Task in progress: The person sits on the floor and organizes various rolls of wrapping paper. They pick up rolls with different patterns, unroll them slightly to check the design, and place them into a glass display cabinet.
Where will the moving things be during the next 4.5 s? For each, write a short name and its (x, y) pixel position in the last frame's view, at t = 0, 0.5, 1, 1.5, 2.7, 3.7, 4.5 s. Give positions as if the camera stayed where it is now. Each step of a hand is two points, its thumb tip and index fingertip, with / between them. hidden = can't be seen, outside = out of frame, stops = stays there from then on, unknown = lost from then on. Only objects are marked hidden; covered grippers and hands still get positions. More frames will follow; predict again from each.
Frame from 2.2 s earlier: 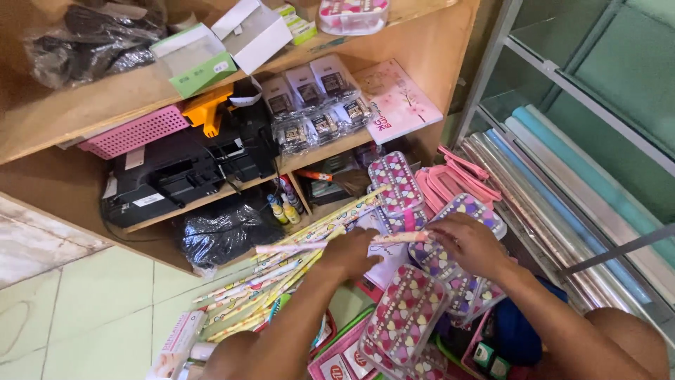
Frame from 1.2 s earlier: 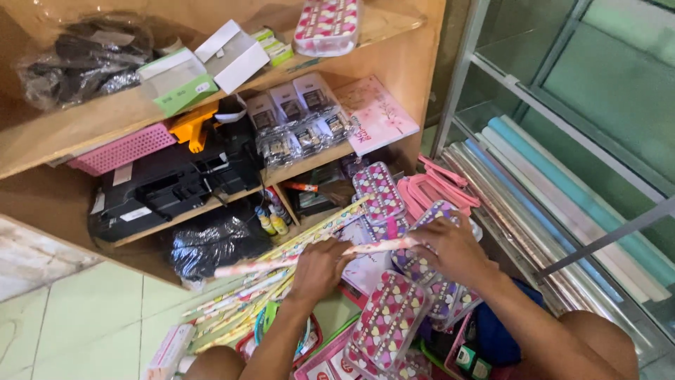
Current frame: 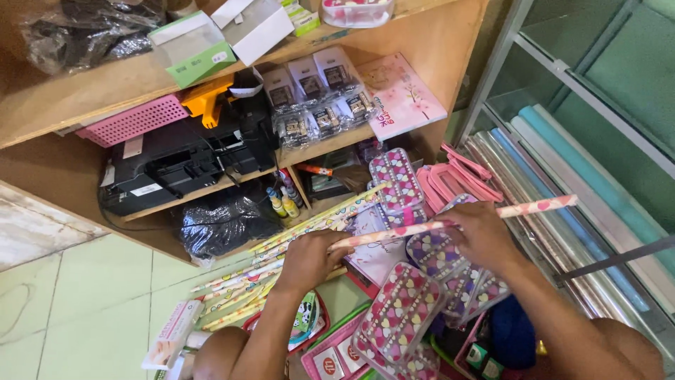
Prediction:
pink wrapping paper roll with red hearts: (445, 224) (423, 244) (375, 241) (359, 241) (343, 233) (408, 234) (484, 188)
left hand: (352, 251)/(351, 240) (366, 259)/(366, 247) (365, 255)/(361, 241) (366, 249)/(354, 243) (348, 237)/(348, 227) (379, 245)/(380, 231) (433, 173)/(426, 132)
right hand: (444, 231)/(436, 222) (416, 255)/(410, 241) (432, 238)/(429, 224) (434, 239)/(432, 223) (454, 238)/(447, 220) (423, 238)/(413, 219) (501, 201)/(502, 190)

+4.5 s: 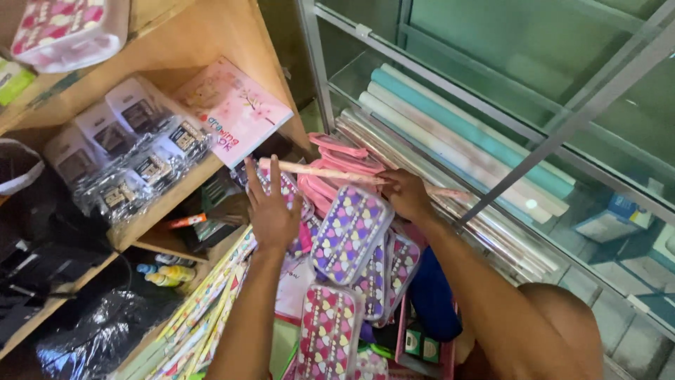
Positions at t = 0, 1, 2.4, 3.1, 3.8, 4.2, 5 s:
pink wrapping paper roll with red hearts: (364, 179) (419, 161) (406, 167) stops
cream wrapping paper roll with multicolored hearts: hidden hidden (222, 297) (226, 291) (228, 297) (233, 304) (281, 275)
left hand: (301, 194)/(272, 156) (356, 164)/(339, 146) (214, 370)/(202, 364) (203, 371)/(191, 368) (248, 294)/(256, 293) (239, 299)/(248, 294) (161, 323)/(174, 310)
right hand: (382, 186)/(380, 175) (412, 171)/(412, 170) (261, 334)/(247, 321) (236, 296)/(221, 291) (314, 294)/(312, 283) (321, 300)/(319, 285) (348, 257)/(342, 243)

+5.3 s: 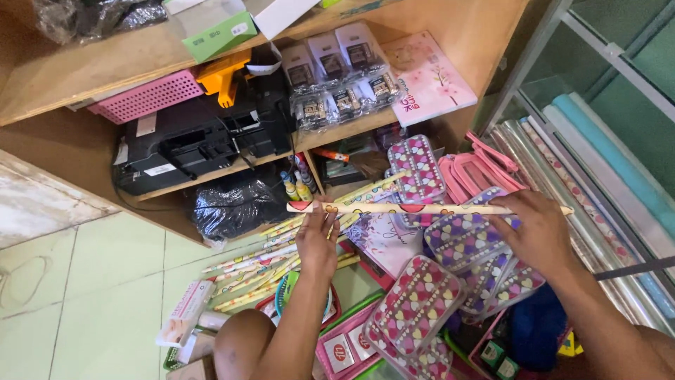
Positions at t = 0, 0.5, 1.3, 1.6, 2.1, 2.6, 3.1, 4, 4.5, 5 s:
cream wrapping paper roll with multicolored hearts: (429, 209) (432, 211) (409, 219) (388, 225) (375, 224) (358, 209) (388, 216) (431, 231) (427, 236) (412, 231)
left hand: (315, 205)/(323, 200) (320, 206)/(328, 198) (360, 215)/(367, 210) (377, 222)/(383, 221) (385, 227)/(390, 222) (334, 203)/(340, 197) (319, 208)/(326, 204) (358, 215)/(371, 217) (374, 228)/(377, 216) (362, 219)/(368, 215)
right hand: (490, 219)/(494, 203) (492, 222)/(494, 206) (470, 233)/(470, 217) (462, 242)/(462, 226) (455, 241)/(458, 224) (476, 233)/(471, 216) (482, 230)/(481, 209) (450, 245)/(449, 230) (455, 246)/(452, 240) (448, 248)/(446, 240)

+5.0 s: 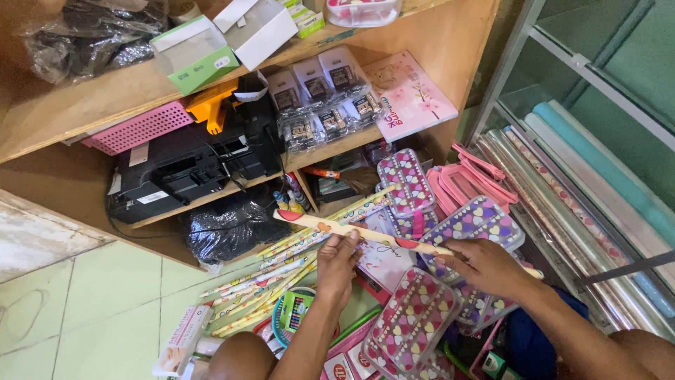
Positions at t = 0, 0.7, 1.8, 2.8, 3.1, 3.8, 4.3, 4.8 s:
cream wrapping paper roll with multicolored hearts: (406, 244) (392, 237) (426, 232) (374, 238) (367, 238) (365, 238) (368, 239) (376, 236)
left hand: (357, 234)/(362, 230) (334, 225)/(337, 227) (286, 215)/(293, 214) (337, 227)/(347, 232) (353, 236)/(363, 234) (338, 228)/(353, 231) (313, 222)/(328, 219) (314, 225)/(325, 219)
right hand: (442, 259)/(441, 251) (443, 264)/(444, 254) (478, 249)/(479, 233) (453, 257)/(447, 238) (450, 271)/(436, 258) (442, 268)/(440, 257) (451, 267)/(444, 254) (458, 259)/(455, 238)

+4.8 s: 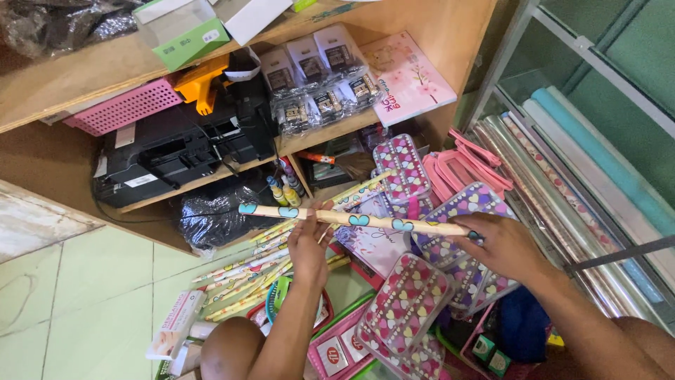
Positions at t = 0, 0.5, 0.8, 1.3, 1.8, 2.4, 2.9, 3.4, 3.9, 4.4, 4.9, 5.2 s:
cream wrapping paper roll with multicolored hearts: (372, 222) (361, 220) (353, 219) (335, 213) (335, 212) (343, 218) (369, 213) (401, 218) (410, 217) (408, 219) (410, 222) (408, 225)
left hand: (310, 210)/(321, 205) (320, 209)/(333, 208) (355, 223)/(361, 221) (326, 212)/(330, 215) (317, 212)/(323, 214) (311, 215)/(317, 209) (299, 208)/(303, 203) (301, 208)/(309, 203) (290, 205)/(305, 201) (322, 218)/(332, 215) (337, 218)/(351, 217) (346, 220)/(358, 214)
right hand: (455, 245)/(452, 224) (453, 236)/(449, 219) (444, 240)/(441, 224) (450, 234)/(445, 225) (454, 234)/(448, 224) (459, 231)/(457, 210) (462, 225)/(460, 210) (465, 228)/(459, 215) (466, 227)/(462, 214) (461, 235)/(460, 215) (460, 236)/(458, 215) (456, 238)/(452, 220)

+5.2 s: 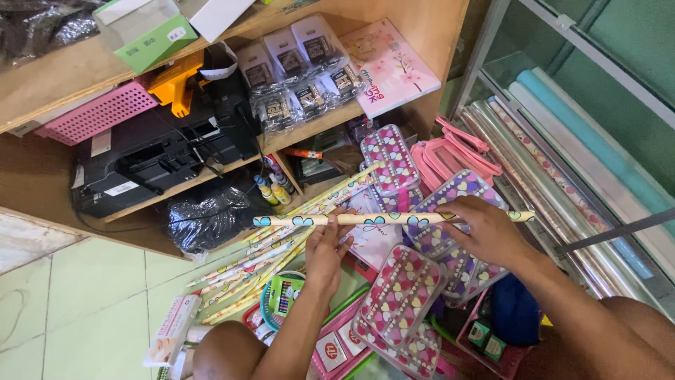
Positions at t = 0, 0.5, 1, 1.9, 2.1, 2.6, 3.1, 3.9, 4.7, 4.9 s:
cream wrapping paper roll with multicolored hearts: (394, 218) (390, 221) (393, 220) (354, 220) (346, 217) (346, 220) (351, 221) (366, 211) (394, 213) (401, 214)
left hand: (332, 217)/(344, 210) (324, 214)/(326, 212) (324, 214)/(329, 214) (356, 225)/(361, 216) (356, 225)/(360, 217) (354, 222)/(358, 214) (324, 215)/(333, 213) (285, 213)/(298, 201) (325, 213)/(329, 207) (326, 214)/(330, 204)
right hand: (442, 229)/(438, 211) (439, 231)/(435, 214) (441, 230)/(436, 212) (438, 230)/(432, 216) (435, 229)/(431, 218) (436, 233)/(429, 217) (438, 232)/(435, 214) (458, 215)/(451, 193) (437, 223)/(431, 209) (441, 221)/(438, 206)

